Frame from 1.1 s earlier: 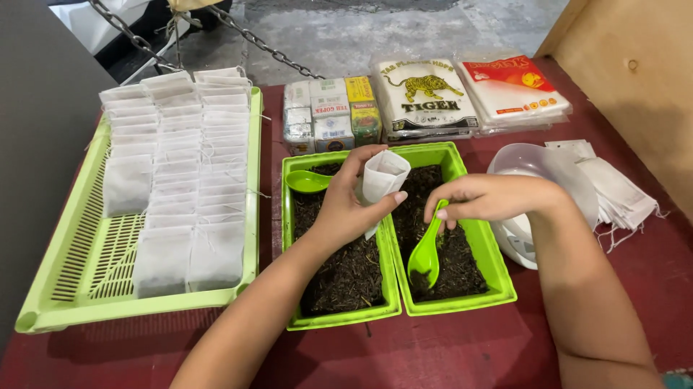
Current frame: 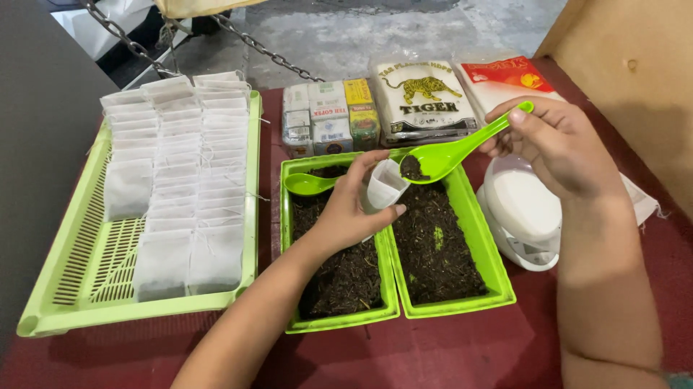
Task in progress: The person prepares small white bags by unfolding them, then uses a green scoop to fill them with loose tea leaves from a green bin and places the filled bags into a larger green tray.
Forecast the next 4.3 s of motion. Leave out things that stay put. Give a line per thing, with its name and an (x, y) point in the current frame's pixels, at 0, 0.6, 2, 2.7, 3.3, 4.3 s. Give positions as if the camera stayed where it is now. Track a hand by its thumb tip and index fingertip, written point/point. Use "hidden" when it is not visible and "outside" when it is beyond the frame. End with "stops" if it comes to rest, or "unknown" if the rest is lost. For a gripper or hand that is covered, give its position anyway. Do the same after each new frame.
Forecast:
green plastic scoop: (455, 152) (428, 169) (420, 177) (423, 176) (424, 170) (420, 186)
small white tea bag: (384, 188) (384, 201) (389, 208) (396, 209) (399, 201) (387, 221)
left hand: (403, 209)/(390, 157) (403, 216)/(394, 158) (403, 216)/(402, 164) (405, 213)/(397, 160) (395, 195)/(397, 169) (403, 217)/(392, 197)
right hand: (510, 118)/(488, 124) (475, 163)/(465, 149) (464, 180)/(449, 175) (477, 179)/(460, 178) (476, 174)/(464, 172) (464, 183)/(454, 180)

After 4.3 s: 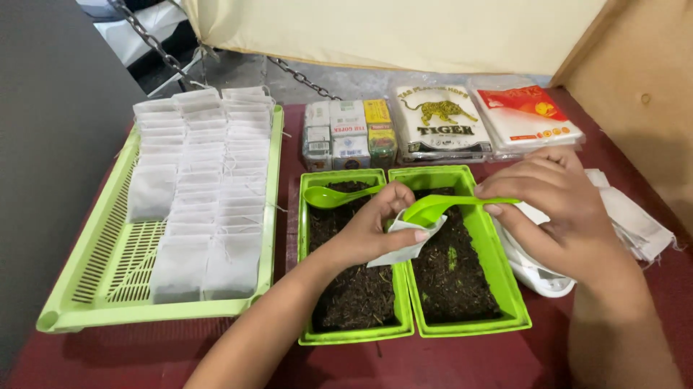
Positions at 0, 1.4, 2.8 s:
green plastic scoop: (444, 204) (437, 262) (438, 277)
small white tea bag: (406, 237) (393, 212) (393, 213)
left hand: (423, 234)/(412, 214) (412, 211)/(405, 173) (410, 214)/(403, 178)
right hand: (488, 204)/(478, 201) (441, 240)/(425, 232) (436, 251)/(425, 255)

